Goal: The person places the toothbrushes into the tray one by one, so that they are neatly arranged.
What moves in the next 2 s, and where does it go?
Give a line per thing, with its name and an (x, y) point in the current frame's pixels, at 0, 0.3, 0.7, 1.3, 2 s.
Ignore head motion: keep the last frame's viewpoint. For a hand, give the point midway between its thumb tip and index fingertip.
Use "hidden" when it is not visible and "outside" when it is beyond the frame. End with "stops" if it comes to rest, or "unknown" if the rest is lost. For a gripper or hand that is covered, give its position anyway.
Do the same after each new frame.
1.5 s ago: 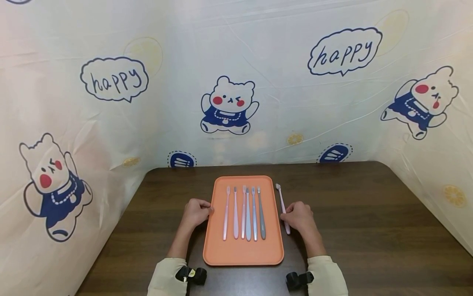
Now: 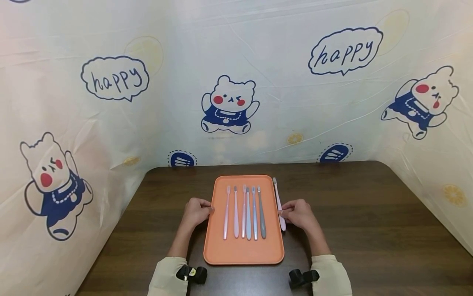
pale pink toothbrush: (279, 204) (275, 203) (272, 206) (270, 208) (268, 210)
right hand: (274, 213) (270, 212) (267, 212) (264, 215) (262, 219)

